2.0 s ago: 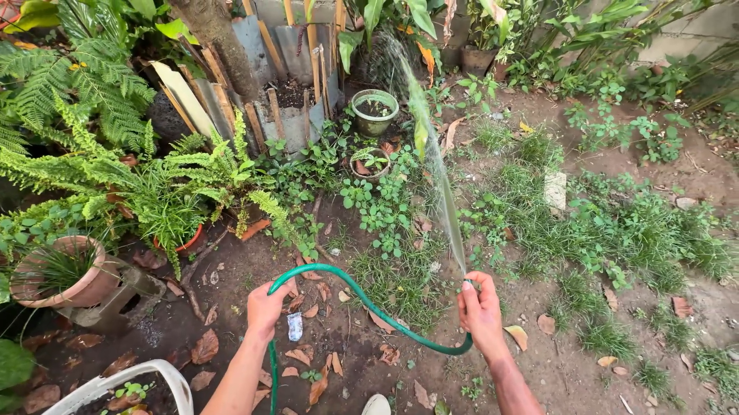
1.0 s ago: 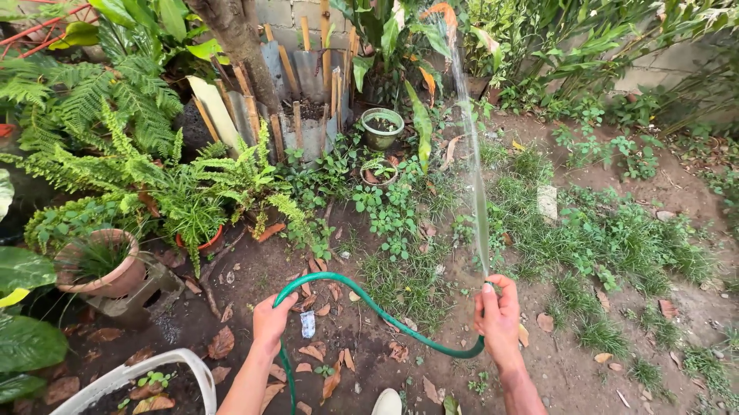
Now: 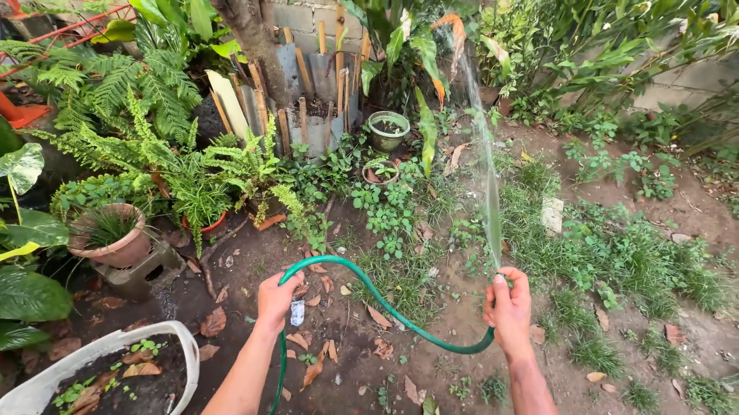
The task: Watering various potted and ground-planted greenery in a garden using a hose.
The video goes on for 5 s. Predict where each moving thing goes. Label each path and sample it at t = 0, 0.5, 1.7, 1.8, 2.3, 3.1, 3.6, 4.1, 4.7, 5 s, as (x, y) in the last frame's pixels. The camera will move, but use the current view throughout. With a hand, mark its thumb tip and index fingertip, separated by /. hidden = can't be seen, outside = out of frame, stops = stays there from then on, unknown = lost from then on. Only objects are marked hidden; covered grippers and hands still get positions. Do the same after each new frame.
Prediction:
green garden hose: (376, 295) (388, 303) (372, 315) (371, 314) (369, 314) (368, 309) (364, 308) (365, 306) (359, 309) (347, 315)
left hand: (300, 275)/(301, 278) (313, 283)/(311, 291) (293, 301)/(293, 308) (293, 300)/(291, 310) (291, 302)/(292, 308) (290, 299)/(291, 306) (285, 299)/(284, 309) (286, 298)/(285, 307) (286, 297)/(286, 302) (279, 296)/(277, 303)
right hand: (498, 279)/(499, 273) (507, 290)/(507, 282) (497, 294)/(497, 287) (494, 294)/(494, 287) (494, 292)/(493, 285) (495, 287)/(496, 280) (491, 283)/(491, 276) (489, 283)/(489, 276) (477, 291)/(477, 284) (451, 305)/(452, 300)

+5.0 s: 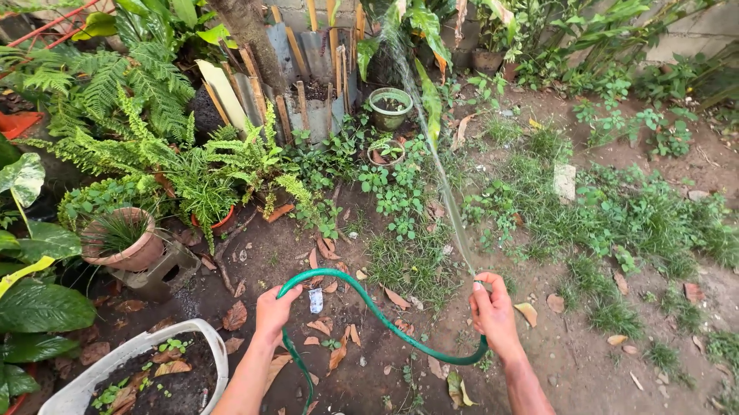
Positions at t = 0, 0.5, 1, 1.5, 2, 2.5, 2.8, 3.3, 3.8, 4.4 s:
green garden hose: (369, 302) (368, 307) (419, 290) (520, 279) (560, 268) (564, 233) (567, 208) (590, 183) (629, 164) outside
left hand: (299, 287)/(298, 295) (297, 286)/(296, 294) (345, 274)/(340, 282) (432, 261)/(427, 269) (465, 252)/(462, 257) (473, 233)/(469, 239) (484, 221)/(480, 226) (518, 198)/(514, 202) (559, 166)/(555, 170) (703, 101)/(696, 105)
right hand: (476, 286)/(475, 281) (474, 298)/(476, 292) (522, 282)/(521, 276) (607, 264)/(605, 258) (652, 249)/(649, 243) (639, 200)/(635, 196) (635, 168)/(633, 164) (650, 152)/(647, 149) (688, 146)/(686, 143) outside

